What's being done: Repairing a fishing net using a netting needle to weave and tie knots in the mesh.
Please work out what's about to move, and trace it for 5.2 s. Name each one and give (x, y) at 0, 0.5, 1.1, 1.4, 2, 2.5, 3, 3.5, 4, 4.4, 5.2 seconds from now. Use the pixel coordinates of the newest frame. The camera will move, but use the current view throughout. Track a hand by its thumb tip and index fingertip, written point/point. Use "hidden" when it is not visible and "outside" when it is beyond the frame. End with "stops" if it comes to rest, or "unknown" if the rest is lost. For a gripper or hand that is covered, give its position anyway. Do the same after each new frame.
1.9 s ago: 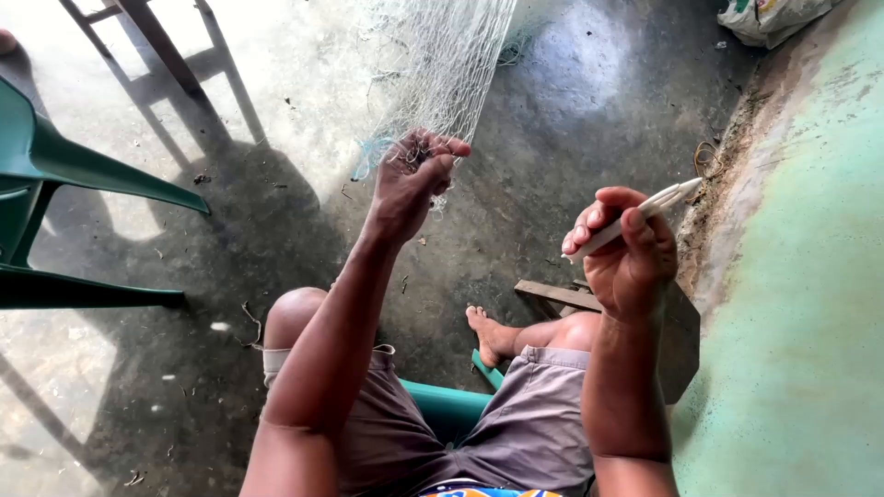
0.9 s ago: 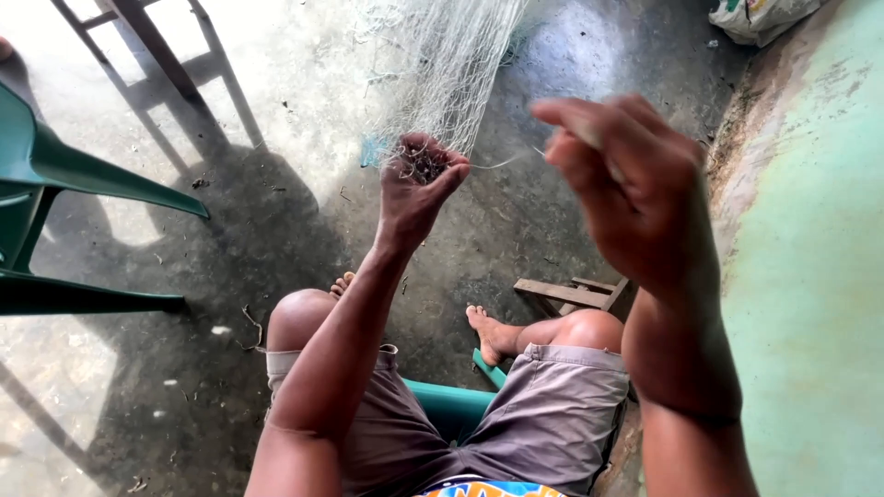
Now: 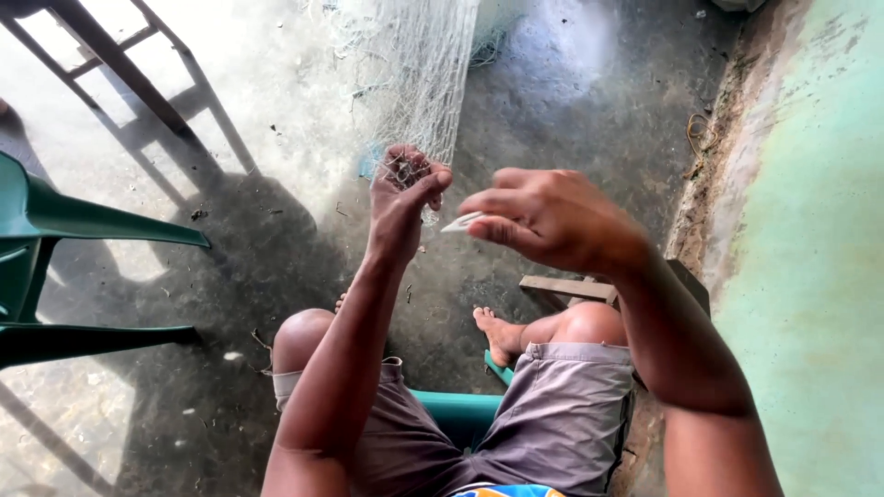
white nylon fishing net: (421, 90) (430, 78) (437, 74) (447, 74) (494, 81) (499, 78) (483, 81) (458, 81) (426, 70) (449, 56) (499, 72)
white netting needle: (470, 221) (531, 193) (506, 170) (519, 152) (559, 168) (564, 165) (539, 169) (491, 162) (447, 176) (464, 177) (506, 184)
left hand: (451, 176)/(423, 162) (463, 169)/(436, 157) (468, 171)/(440, 152) (479, 177)/(451, 157) (547, 171)/(524, 152) (543, 169)/(515, 154) (522, 172)/(493, 157) (465, 175)/(431, 162) (424, 188)/(393, 171) (450, 188)/(425, 175) (493, 195)/(468, 180)
right hand: (469, 226)/(460, 215) (535, 207)/(534, 192) (518, 181)/(511, 174) (524, 162)/(511, 150) (562, 168)/(562, 161) (567, 165)/(564, 160) (544, 173)/(544, 165) (496, 165)/(496, 159) (456, 178)/(455, 172) (468, 180)/(468, 174) (503, 182)/(503, 176)

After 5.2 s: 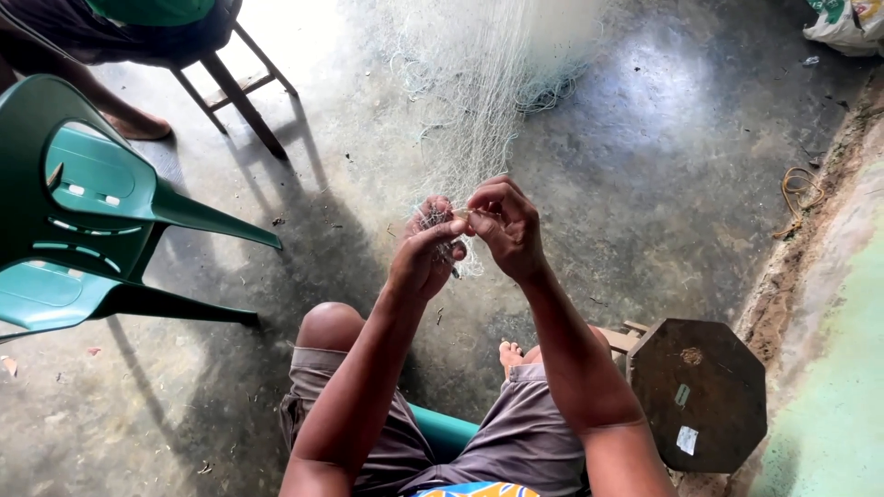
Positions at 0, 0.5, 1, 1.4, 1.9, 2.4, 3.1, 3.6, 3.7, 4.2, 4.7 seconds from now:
white nylon fishing net: (477, 117) (469, 116) (459, 116) (455, 121) (457, 124) (459, 124) (474, 119) (456, 125) (456, 124) (458, 128) (452, 136)
white netting needle: (470, 213) (496, 207) (486, 218) (477, 204) (480, 205) (483, 207) (484, 210) (532, 239) (545, 230) (504, 250) (477, 275)
left hand: (464, 223)/(447, 207) (478, 214)/(457, 201) (468, 210)/(447, 196) (470, 214)/(449, 198) (480, 219)/(463, 205) (481, 220)/(464, 206) (501, 223)/(481, 210) (474, 205)/(449, 198) (475, 206)/(448, 197) (476, 209)/(452, 199) (470, 215)/(450, 206)
right hand: (465, 210)/(469, 206) (485, 221)/(488, 200) (490, 239)/(487, 217) (491, 213)/(486, 208) (489, 208)/(486, 205) (491, 209)/(489, 208) (468, 230)/(489, 192) (560, 252)/(538, 243) (582, 238)/(559, 230) (495, 260)/(488, 253) (470, 294)/(465, 292)

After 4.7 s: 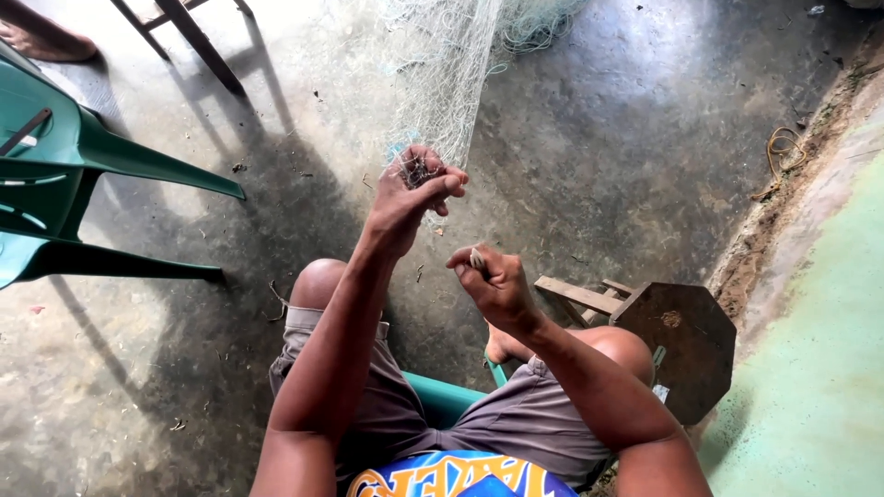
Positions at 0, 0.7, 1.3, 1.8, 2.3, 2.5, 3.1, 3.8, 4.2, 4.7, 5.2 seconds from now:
white nylon fishing net: (445, 80) (451, 75) (455, 62) (451, 66) (534, 154) (589, 179) (599, 165) (522, 114) (490, 86) (491, 89) (476, 88)
white netting needle: (478, 261) (472, 275) (557, 250) (569, 263) (482, 276) (481, 285) (469, 234) stops
small razor blade: (659, 355) (659, 355) (659, 355) (659, 355) (659, 355) (659, 355) (659, 355) (625, 350) (633, 351) (537, 180) (514, 175)
left hand: (463, 179)/(439, 167) (474, 161)/(440, 158) (468, 179)/(441, 168) (476, 173)/(451, 158) (517, 201)/(478, 184) (546, 212)/(514, 209) (576, 225)/(555, 205) (502, 180)/(475, 173) (506, 185)/(483, 174) (506, 196)/(491, 183) (489, 182)/(474, 173)
right hand: (460, 268)/(454, 265) (458, 274)/(450, 284) (539, 245)/(527, 244) (570, 241)/(541, 235) (543, 278)/(501, 253) (573, 322)/(540, 289) (623, 373)/(621, 363) (602, 349)/(632, 348) (631, 354)/(639, 354) (535, 188)/(539, 187) (506, 183)/(503, 170)

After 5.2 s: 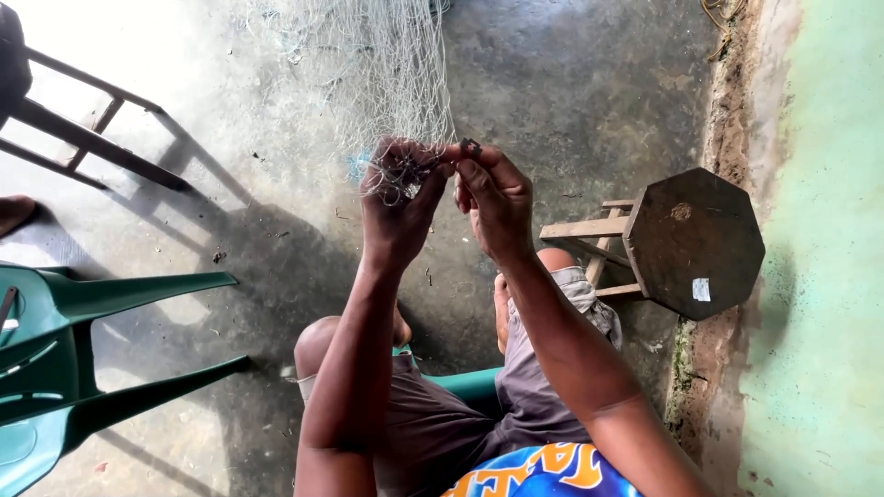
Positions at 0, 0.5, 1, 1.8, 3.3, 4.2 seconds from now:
white nylon fishing net: (394, 83) (384, 84) (373, 87) (358, 89) (396, 122) (413, 136)
white netting needle: (458, 219) (458, 219) (458, 219) hidden hidden (712, 212)
small razor blade: (470, 148) (466, 146) (462, 145) (447, 150) hidden (683, 256)
left hand: (448, 165)/(430, 164) (444, 166)/(419, 163) (437, 167)/(410, 160) (424, 166)/(399, 158) (340, 164)/(325, 173) (283, 222)/(270, 200)
right hand: (465, 159)/(457, 148) (463, 156)/(462, 152) (461, 151)/(458, 152) (444, 155)/(443, 160) unknown

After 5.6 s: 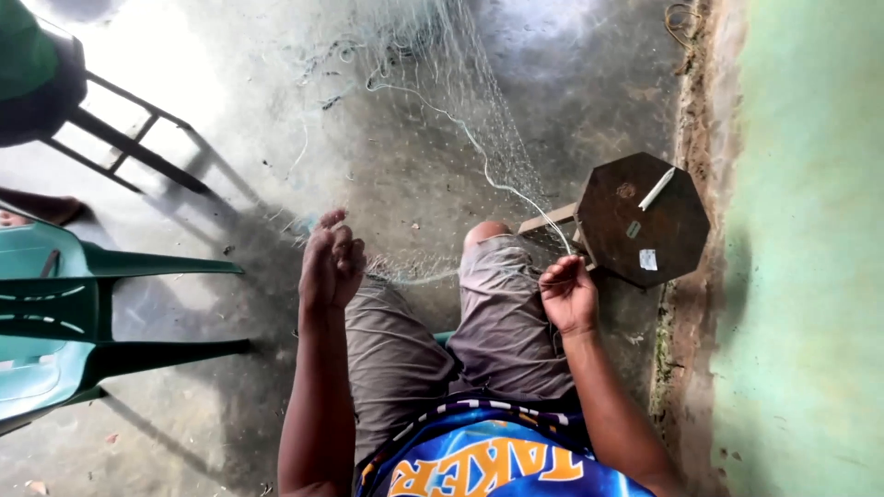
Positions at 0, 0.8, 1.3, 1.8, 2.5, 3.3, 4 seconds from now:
white nylon fishing net: (435, 152) (426, 145) (378, 147) (356, 153) (335, 160) (318, 159) (309, 155)
left hand: (336, 235)/(344, 217) (439, 217)/(428, 208) (426, 212)/(421, 210) (406, 225)/(402, 224) (393, 221)/(390, 221) (378, 223)/(375, 227) (373, 227)/(371, 229)
right hand: (582, 260)/(575, 257) (557, 280)/(551, 283) (497, 227)/(502, 216) (437, 192)/(436, 195) (407, 235)/(412, 220) (428, 217)/(428, 208) (445, 178)/(445, 195)

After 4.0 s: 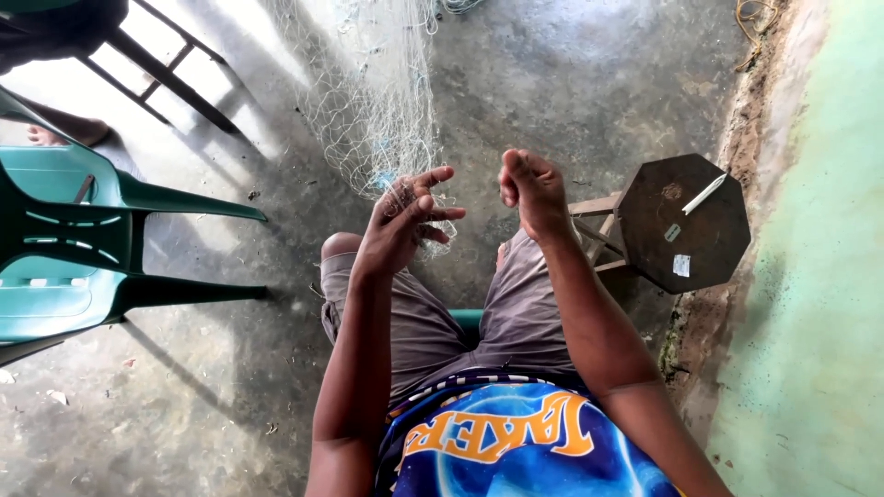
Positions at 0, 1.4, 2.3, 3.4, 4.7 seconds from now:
white nylon fishing net: (376, 110) (380, 151) (449, 136) (503, 285) (486, 293)
left hand: (431, 196)/(427, 197) (395, 278)/(398, 281) (295, 230)/(301, 216) (324, 397)/(335, 384) (317, 448)/(325, 436)
right hand: (508, 153)/(503, 170) (466, 211)/(429, 233) (610, 162)/(599, 157) (727, 312)/(718, 311) (748, 382)/(740, 382)

